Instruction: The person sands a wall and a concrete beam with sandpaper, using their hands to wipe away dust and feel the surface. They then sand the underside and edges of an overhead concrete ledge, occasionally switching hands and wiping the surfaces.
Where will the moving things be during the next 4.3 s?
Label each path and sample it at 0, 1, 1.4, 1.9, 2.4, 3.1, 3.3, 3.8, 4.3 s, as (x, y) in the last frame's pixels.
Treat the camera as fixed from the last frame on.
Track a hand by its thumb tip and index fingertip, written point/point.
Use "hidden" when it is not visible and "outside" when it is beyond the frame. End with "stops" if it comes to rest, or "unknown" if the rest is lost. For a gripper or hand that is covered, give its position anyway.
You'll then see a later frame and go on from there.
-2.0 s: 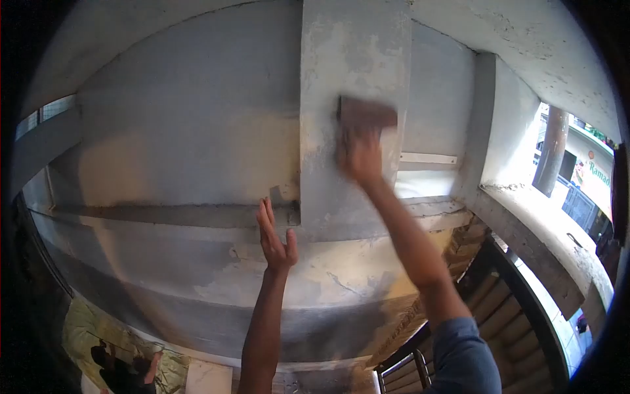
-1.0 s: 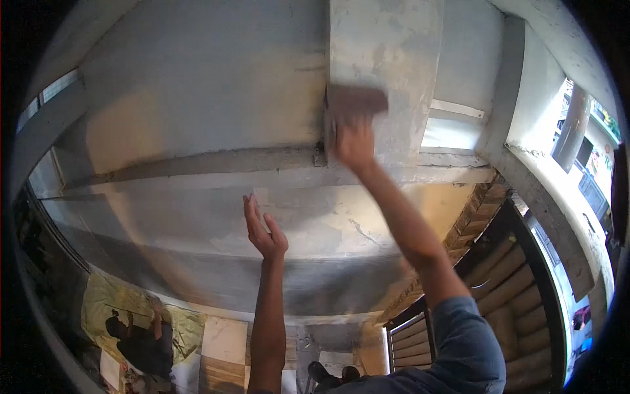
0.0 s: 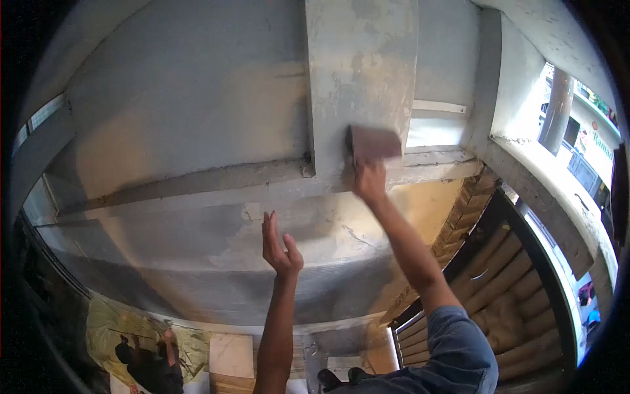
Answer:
brown sandpaper sheet: (374, 145) (369, 165) (365, 2) outside (356, 1) (404, 31) (392, 167) (408, 58) hidden
left hand: (286, 233)/(274, 215) (302, 210)/(291, 190) (314, 202)/(299, 183) (307, 204)/(296, 185) (299, 199)/(290, 182) (336, 158)/(322, 133) (345, 152)/(335, 127) (349, 148)/(337, 124) (388, 138)/(380, 104)
right hand: (351, 161)/(353, 147) (350, 176)/(350, 152) (337, 42)/(345, 15) (326, 20)/(330, 1) (327, 28)/(336, 8) (377, 47)/(383, 27) (370, 172)/(379, 153) (382, 89)/(390, 62) (418, 357)/(424, 347)

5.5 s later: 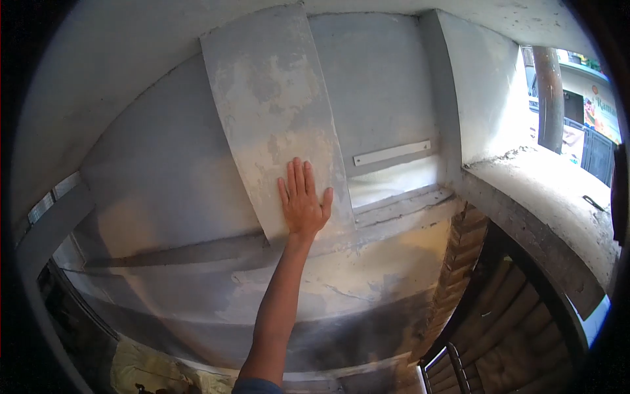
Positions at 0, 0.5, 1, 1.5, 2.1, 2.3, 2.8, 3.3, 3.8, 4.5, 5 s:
right hand: (407, 380)/(409, 382) outside outside outside outside outside outside outside outside outside outside

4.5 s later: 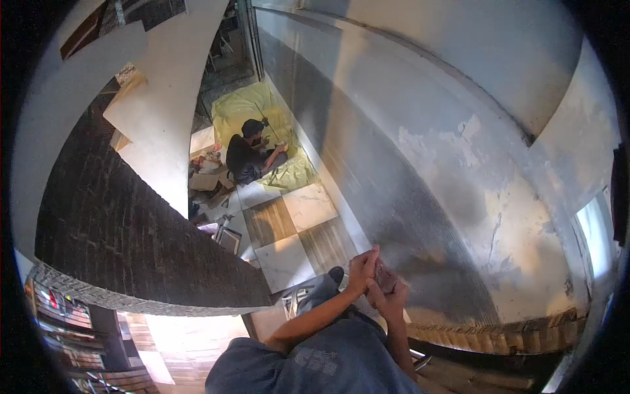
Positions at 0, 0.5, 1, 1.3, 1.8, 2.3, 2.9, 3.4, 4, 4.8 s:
brown sandpaper sheet: (385, 278) (388, 278) (372, 273) (383, 289) (411, 325) (413, 342) (540, 301) (557, 301) (538, 307) (501, 302)
left hand: (376, 248)/(378, 261) (380, 253)/(380, 265) (375, 268)/(375, 274) (393, 277)/(386, 281) (459, 292)/(444, 297) (517, 291)/(515, 287) (544, 284)/(544, 268) (544, 288)/(545, 272) stops
right hand: (369, 280)/(375, 276) (383, 279)/(394, 274) (366, 267)/(368, 263) (380, 282)/(382, 281) (399, 321)/(401, 321) (419, 348)/(412, 346) (531, 284)/(544, 290) (552, 275)/(563, 281) (534, 288)/(542, 301) (495, 286)/(506, 291)

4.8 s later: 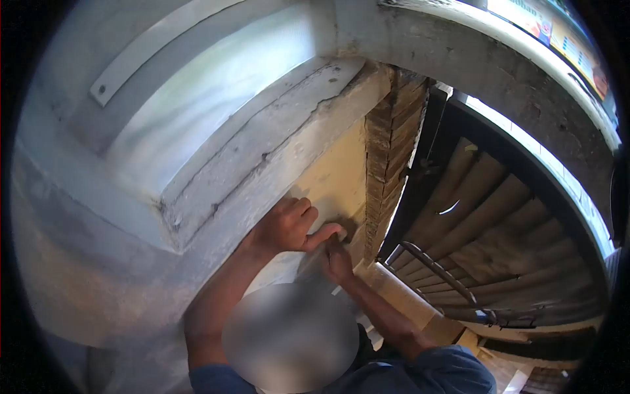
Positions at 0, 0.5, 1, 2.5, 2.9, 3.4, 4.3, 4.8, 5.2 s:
brown sandpaper sheet: (342, 231) (430, 329) (444, 340) (459, 351) hidden hidden hidden hidden hidden
left hand: (333, 226)/(305, 222) (334, 248)/(304, 224) (411, 338)/(401, 334) (374, 378)/(375, 377) (496, 335)/(487, 334) unknown
right hand: (320, 252)/(325, 228) (420, 337)/(420, 328) (444, 337)/(445, 331) (459, 357)/(463, 352) unknown

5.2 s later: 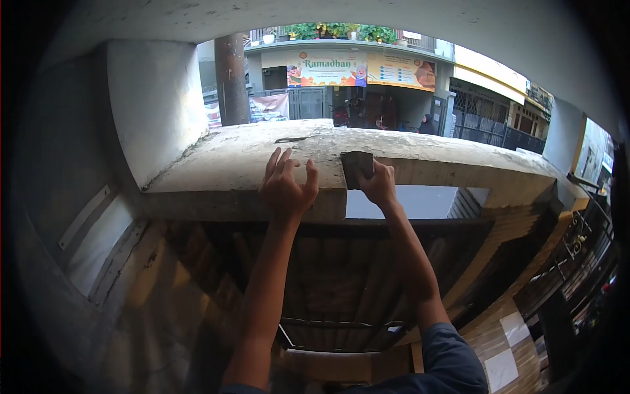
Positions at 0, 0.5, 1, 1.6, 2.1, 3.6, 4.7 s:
brown sandpaper sheet: (357, 168) (356, 173) (352, 177) (354, 185) (354, 184) (369, 162) (349, 170)
right hand: (356, 169)/(360, 161) (355, 176)/(356, 168) (358, 182)/(356, 169) (358, 188)/(356, 175) (363, 189)/(359, 174) (369, 167)/(368, 158) (354, 171)/(351, 159)

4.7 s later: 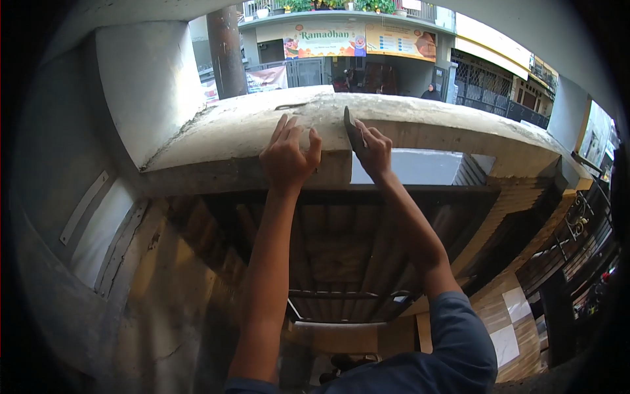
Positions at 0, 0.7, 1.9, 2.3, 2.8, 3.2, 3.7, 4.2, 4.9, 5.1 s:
brown sandpaper sheet: (352, 133) (368, 157) (357, 179) (359, 167) (368, 161) (360, 164) (352, 160) (385, 313) (427, 325) (425, 328)
left hand: (311, 131)/(302, 127) (311, 131)/(300, 127) (312, 132)/(302, 127) (312, 131)/(300, 124) (312, 133)/(300, 126) (313, 133)/(302, 128) (313, 134)/(304, 131) (325, 142)/(319, 132) (357, 172)/(342, 137) (355, 178)/(343, 142)
right hand: (357, 134)/(355, 121) (368, 150)/(368, 148) (361, 177)/(355, 163) (356, 166)/(352, 151) (367, 158)/(374, 151) (359, 162)/(357, 153) (357, 162)/(354, 151) (383, 317)/(390, 315) (427, 322)/(430, 322) (425, 326)/(429, 325)

